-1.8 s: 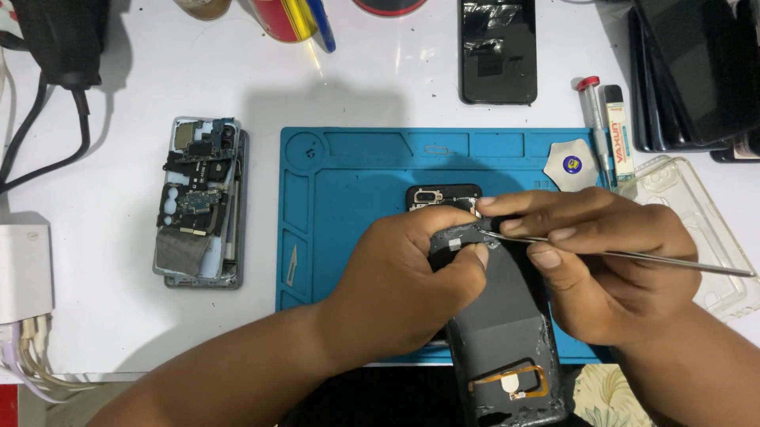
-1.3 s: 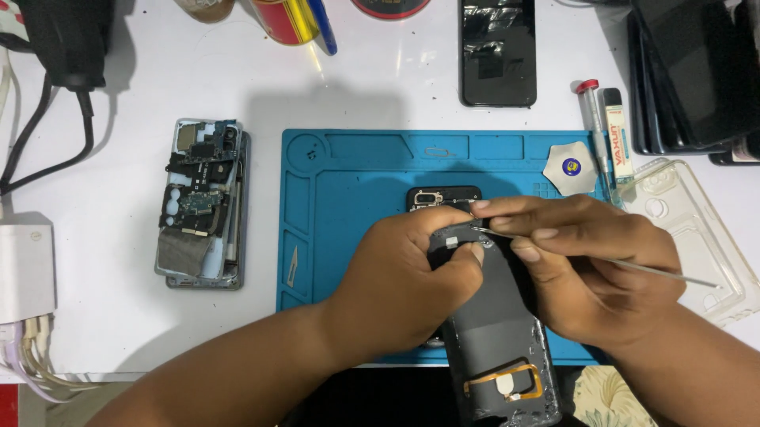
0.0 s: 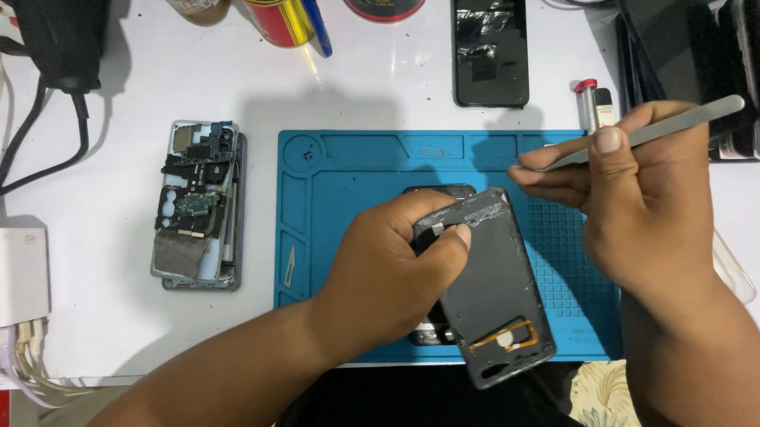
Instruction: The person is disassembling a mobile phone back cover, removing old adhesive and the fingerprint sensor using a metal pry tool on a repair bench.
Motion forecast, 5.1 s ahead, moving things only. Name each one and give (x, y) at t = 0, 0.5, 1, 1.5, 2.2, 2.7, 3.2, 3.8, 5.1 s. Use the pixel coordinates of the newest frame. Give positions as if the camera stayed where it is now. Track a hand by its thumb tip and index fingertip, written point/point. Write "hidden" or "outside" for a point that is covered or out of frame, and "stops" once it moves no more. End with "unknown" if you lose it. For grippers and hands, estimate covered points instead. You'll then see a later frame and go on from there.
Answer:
black phone back cover: (487, 285) (516, 277) (506, 268) (500, 270) (490, 267) (508, 310) (502, 270) (498, 274) (461, 204)
thin metal pry tool: (635, 136) (595, 212) (598, 230) (581, 233) (576, 244) (548, 252) (615, 246) (570, 243) (648, 120)
left hand: (460, 231)/(472, 242) (457, 248)/(460, 241) (463, 222)/(510, 217) (466, 223)/(474, 254) (464, 226)/(492, 236) (503, 271)/(491, 295) (469, 225)/(503, 208) (473, 230)/(506, 232) (400, 168)/(431, 147)
right hand: (607, 128)/(613, 133) (552, 225)/(572, 210) (536, 220)/(558, 214) (531, 228)/(527, 222) (529, 227)/(524, 221) (498, 249)/(492, 238) (549, 223)/(546, 220) (522, 241)/(525, 226) (564, 151)/(578, 143)

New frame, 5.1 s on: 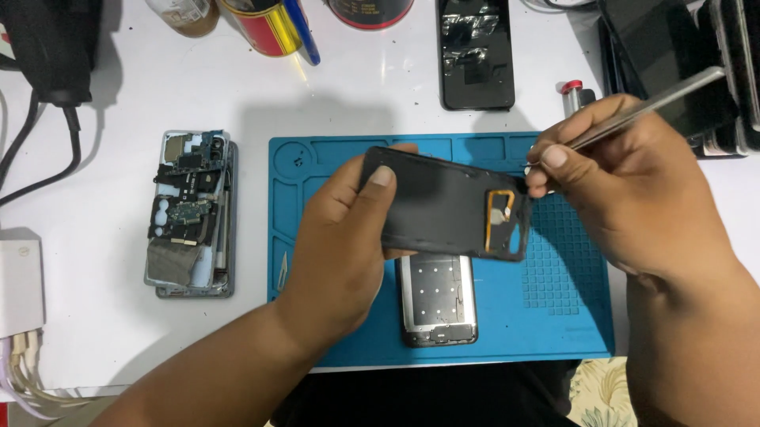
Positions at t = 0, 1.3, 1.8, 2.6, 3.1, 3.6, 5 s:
black phone back cover: (445, 205) (458, 222) (444, 326) (449, 295) (451, 294) (464, 305) (464, 301)
thin metal pry tool: (623, 120) (588, 147) (518, 240) (597, 213) (558, 211) (530, 229) (547, 229)
left hand: (384, 172)/(416, 151) (406, 209)/(477, 200) (489, 269)/(519, 255) (457, 234)/(495, 208) (456, 231)/(482, 212) (469, 246)/(488, 238) (473, 246)/(486, 248)
right hand: (545, 152)/(558, 143) (549, 175)/(555, 204) (488, 246)/(478, 260) (536, 221)/(551, 210) (511, 220)/(509, 218) (485, 243)/(492, 227) (493, 239)/(500, 229)

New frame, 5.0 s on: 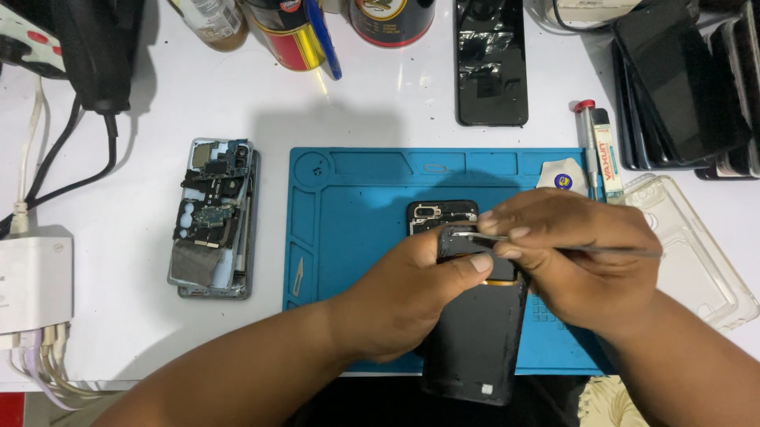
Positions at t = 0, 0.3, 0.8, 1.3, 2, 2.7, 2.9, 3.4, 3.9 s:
black phone back cover: (475, 312) (474, 298) (470, 301) (473, 307) (476, 300) (482, 302) (448, 291) (434, 331) (452, 322)
thin metal pry tool: (558, 244) (610, 242) (568, 245) (556, 261) (581, 254) (580, 238) (619, 182) (560, 213) (575, 216)
left hand: (485, 258)/(498, 261) (481, 242)/(509, 242) (476, 242)/(500, 237) (477, 244)/(503, 239) (481, 244)/(515, 232) (489, 254)/(497, 263) (471, 242)/(487, 170) (488, 262)/(495, 280) (498, 239)/(494, 258)
right hand: (505, 252)/(512, 243) (537, 240)/(545, 234) (507, 245)/(514, 239) (488, 250)/(501, 246) (503, 244)/(520, 248) (521, 242)/(549, 230) (556, 189)/(555, 174) (531, 227)/(519, 204) (544, 220)/(507, 211)

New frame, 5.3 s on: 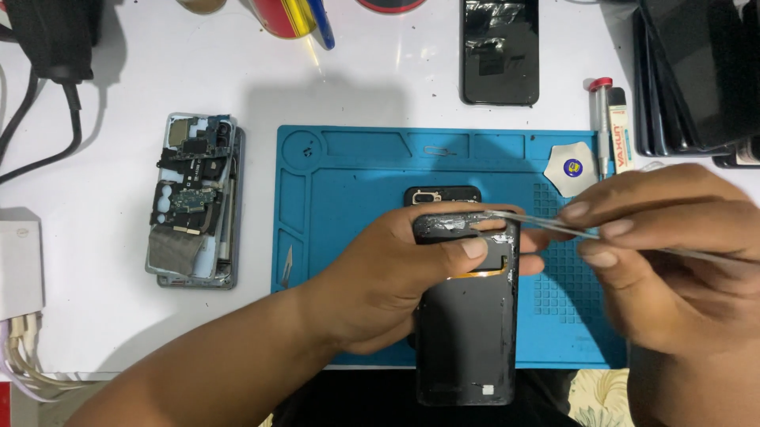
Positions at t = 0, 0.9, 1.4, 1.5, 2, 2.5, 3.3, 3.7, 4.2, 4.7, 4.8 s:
black phone back cover: (467, 308) (467, 302) (479, 312) (476, 298) (461, 265) (457, 257) (462, 247) (465, 239) (502, 256) stops
thin metal pry tool: (629, 242) (633, 225) (615, 223) (634, 202) (659, 180) (656, 157) (612, 226) (588, 232) (635, 249) (624, 255) (616, 258)
left hand: (483, 245)/(517, 218) (478, 237)/(511, 206) (487, 245)/(536, 212) (480, 236)/(524, 199) (459, 210)/(484, 159) (440, 191)/(465, 146) (408, 183)/(445, 127) (401, 190)/(440, 145) (454, 219)/(488, 176) (458, 224)/(491, 185) (459, 226)/(493, 184)
right hand: (591, 244)/(610, 234) (568, 222)/(588, 211) (576, 231)/(592, 214) (593, 219)/(610, 192) (634, 182)/(634, 165) (589, 166)/(638, 149) (581, 222)/(558, 192) (542, 225)/(546, 218) (590, 244)/(595, 231) (555, 237)/(560, 240) (551, 241)/(556, 244)

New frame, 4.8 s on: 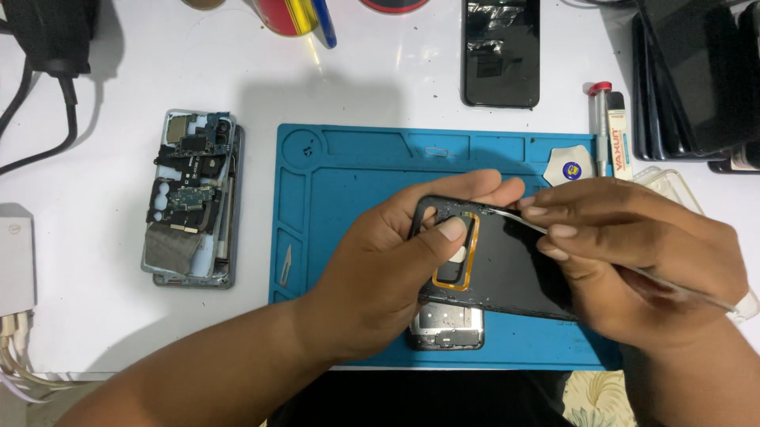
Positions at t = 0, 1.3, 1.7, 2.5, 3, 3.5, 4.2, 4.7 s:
black phone back cover: (502, 261) (506, 275) (504, 244) (497, 254) (510, 264) (506, 262) (505, 274) (502, 277)
thin metal pry tool: (615, 260) (635, 257) (657, 242) (604, 248) (635, 249) (620, 247) (631, 248) (644, 253)
left hand: (460, 226)/(493, 185) (472, 236)/(512, 199) (458, 217)/(489, 172) (454, 217)/(483, 179) (470, 229)/(502, 186) (469, 227)/(499, 183) (476, 245)/(514, 199) (481, 248)/(524, 208)
right hand: (551, 242)/(556, 245) (588, 258)/(589, 270) (619, 236)/(611, 217) (545, 234)/(559, 243) (581, 258)/(598, 239) (552, 242)/(569, 244) (556, 252)/(572, 240) (580, 270)/(596, 260)

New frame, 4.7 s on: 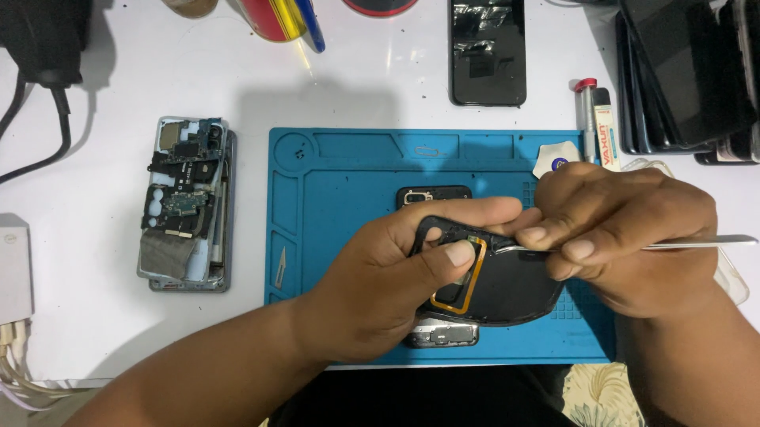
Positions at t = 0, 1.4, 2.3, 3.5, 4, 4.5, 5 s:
black phone back cover: (488, 273) (494, 336) (480, 296) (500, 275) (488, 252) (483, 263) (478, 263)
thin metal pry tool: (627, 246) (575, 230) (655, 166) (531, 206) (597, 241) (575, 251) (564, 262)
left hand: (465, 245)/(509, 205) (479, 237)/(486, 256) (422, 208)/(429, 228) (462, 231)/(479, 241) (455, 222)/(454, 250) (457, 233)/(433, 265) (457, 232)/(440, 259)
right hand: (566, 264)/(581, 254) (524, 250)/(530, 231) (697, 151)/(683, 166) (509, 217)/(543, 260) (556, 235)/(562, 220) (513, 232)/(509, 226) (499, 243)/(502, 234)

